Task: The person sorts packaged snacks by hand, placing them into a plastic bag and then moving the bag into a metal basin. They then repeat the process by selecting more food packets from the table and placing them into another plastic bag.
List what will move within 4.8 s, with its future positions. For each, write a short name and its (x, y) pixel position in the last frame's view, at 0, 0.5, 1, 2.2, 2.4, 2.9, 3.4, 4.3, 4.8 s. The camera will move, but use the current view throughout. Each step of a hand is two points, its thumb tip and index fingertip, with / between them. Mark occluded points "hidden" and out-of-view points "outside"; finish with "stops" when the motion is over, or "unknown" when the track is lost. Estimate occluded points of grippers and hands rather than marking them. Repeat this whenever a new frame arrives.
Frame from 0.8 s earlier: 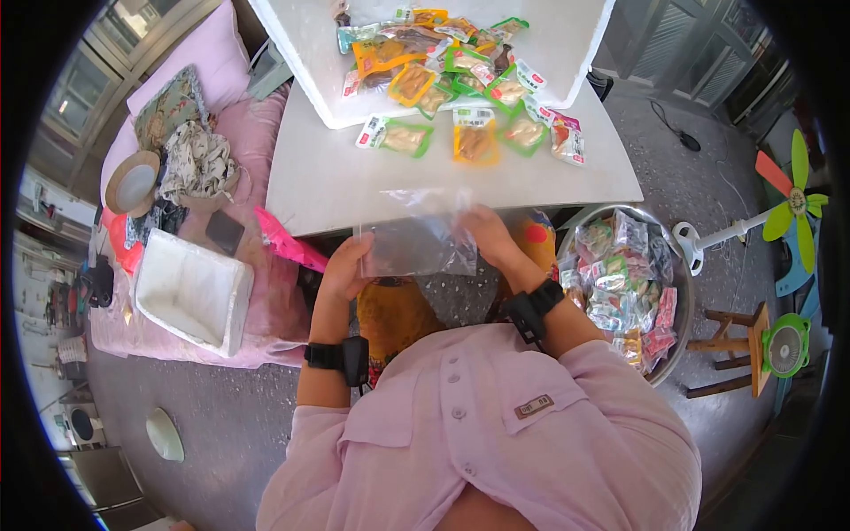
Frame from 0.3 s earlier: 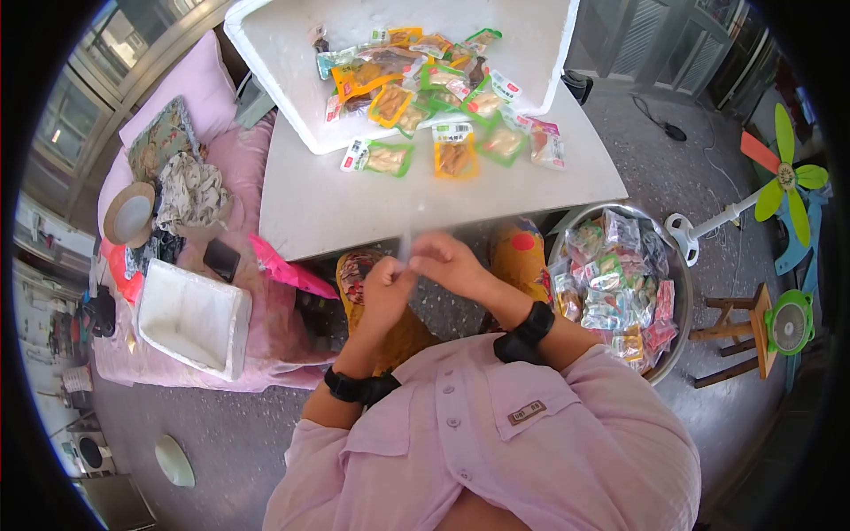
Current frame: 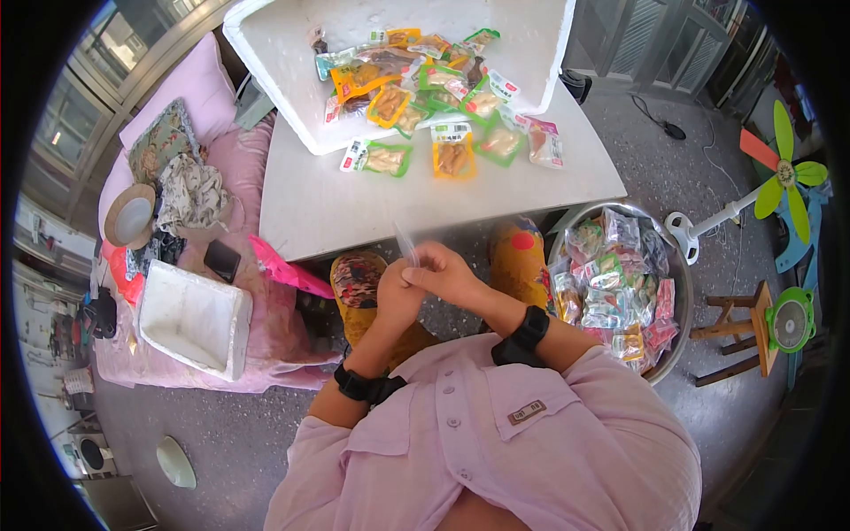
clear plastic bag: (408, 247) (399, 235) (396, 242) (333, 201) (331, 200) (328, 205) stops
green-edged snack packet: (410, 118) (410, 118) (410, 118) (410, 118) (410, 118) (410, 118) (416, 120) (435, 183) (406, 185)
left hand: (430, 274)/(426, 270) (414, 267)/(417, 262) (407, 272)/(410, 273) (368, 218)/(365, 219) (377, 212)/(374, 213) stops
right hand: (411, 271)/(409, 264) (411, 250)/(407, 257) (401, 256)/(399, 258) (371, 200)/(374, 194) (411, 170)/(411, 162) (419, 135)/(424, 133) (426, 138)/(429, 132) (451, 156)/(450, 150) (428, 181)/(434, 165)

